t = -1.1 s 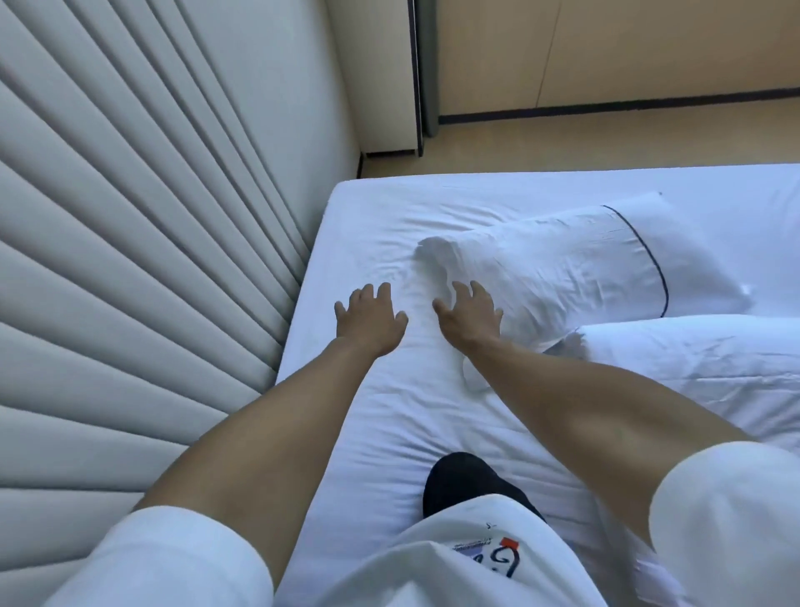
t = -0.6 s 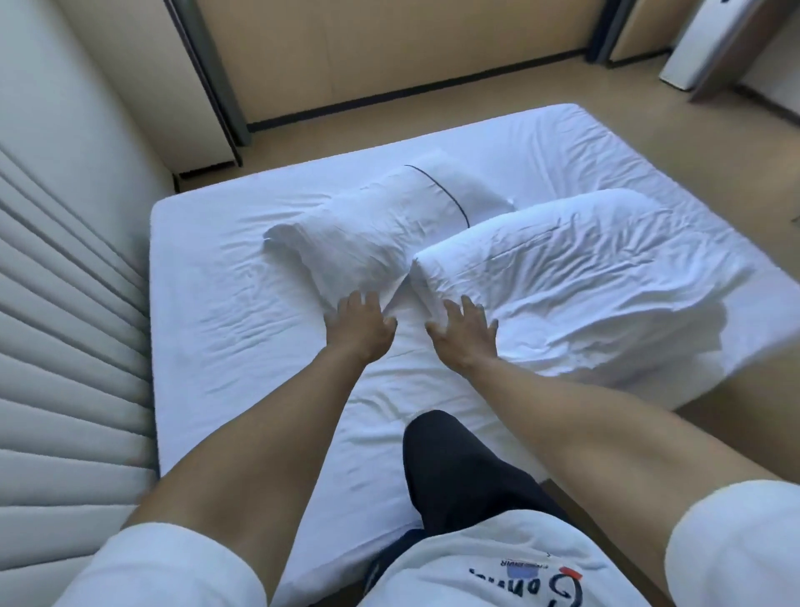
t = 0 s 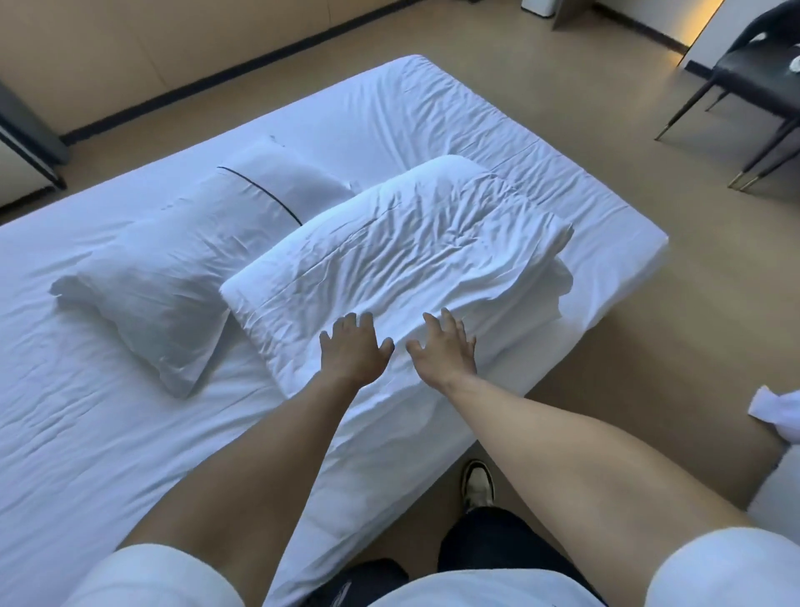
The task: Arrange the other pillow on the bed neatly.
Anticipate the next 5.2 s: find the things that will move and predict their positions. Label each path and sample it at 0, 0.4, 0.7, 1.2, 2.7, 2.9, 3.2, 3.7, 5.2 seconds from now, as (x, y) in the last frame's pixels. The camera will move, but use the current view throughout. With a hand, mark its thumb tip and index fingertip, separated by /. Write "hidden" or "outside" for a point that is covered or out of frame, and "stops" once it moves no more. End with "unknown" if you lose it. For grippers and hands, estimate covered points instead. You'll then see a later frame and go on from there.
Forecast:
folded white duvet: (400, 269) (400, 269) (400, 269) (400, 269) (397, 292) (398, 299) (397, 297) (412, 287) outside
left hand: (394, 340)/(372, 319) (445, 344)/(427, 345) (440, 315)/(420, 335) (442, 306)/(439, 352) (407, 315)/(433, 377) (407, 320)/(436, 381) (413, 325)/(428, 374) (429, 319)/(425, 354) outside
right hand: (418, 338)/(432, 314) (454, 288)/(455, 266) (430, 271)/(423, 252) (399, 268)/(373, 254) (361, 261)/(350, 228) (361, 262)/(351, 227) (360, 242)/(354, 235) (369, 212)/(387, 216) outside

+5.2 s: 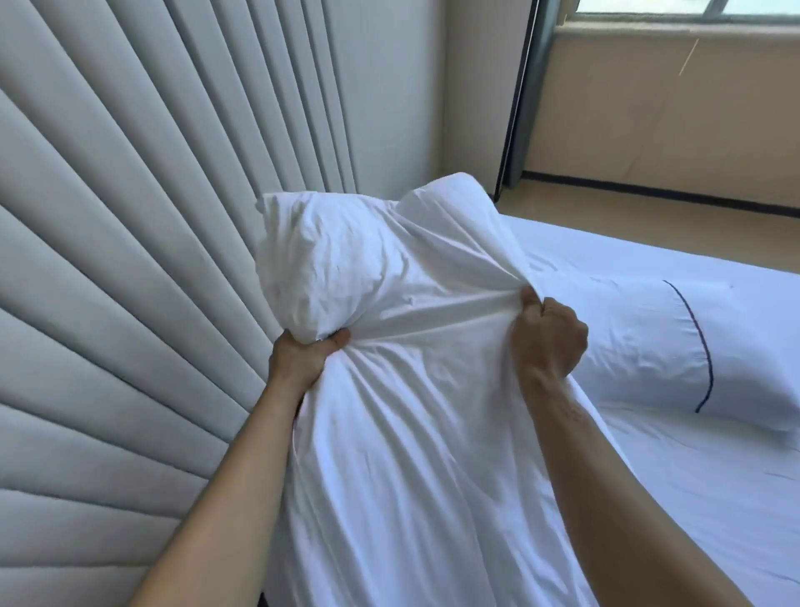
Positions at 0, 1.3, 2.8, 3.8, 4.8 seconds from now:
folded white duvet: (419, 369) (382, 321) (341, 305) stops
white pillow with dark stripe: (656, 344) (656, 344) (622, 352) (604, 474) (526, 373)
left hand: (344, 323)/(318, 318) (390, 348)/(389, 320) (499, 385)/(502, 377) (590, 435)/(541, 412) (552, 266)/(517, 276)
right hand: (535, 287)/(531, 316) (396, 352)/(419, 330) (528, 371)/(530, 374) (656, 542)/(695, 582) (667, 367)/(660, 374)

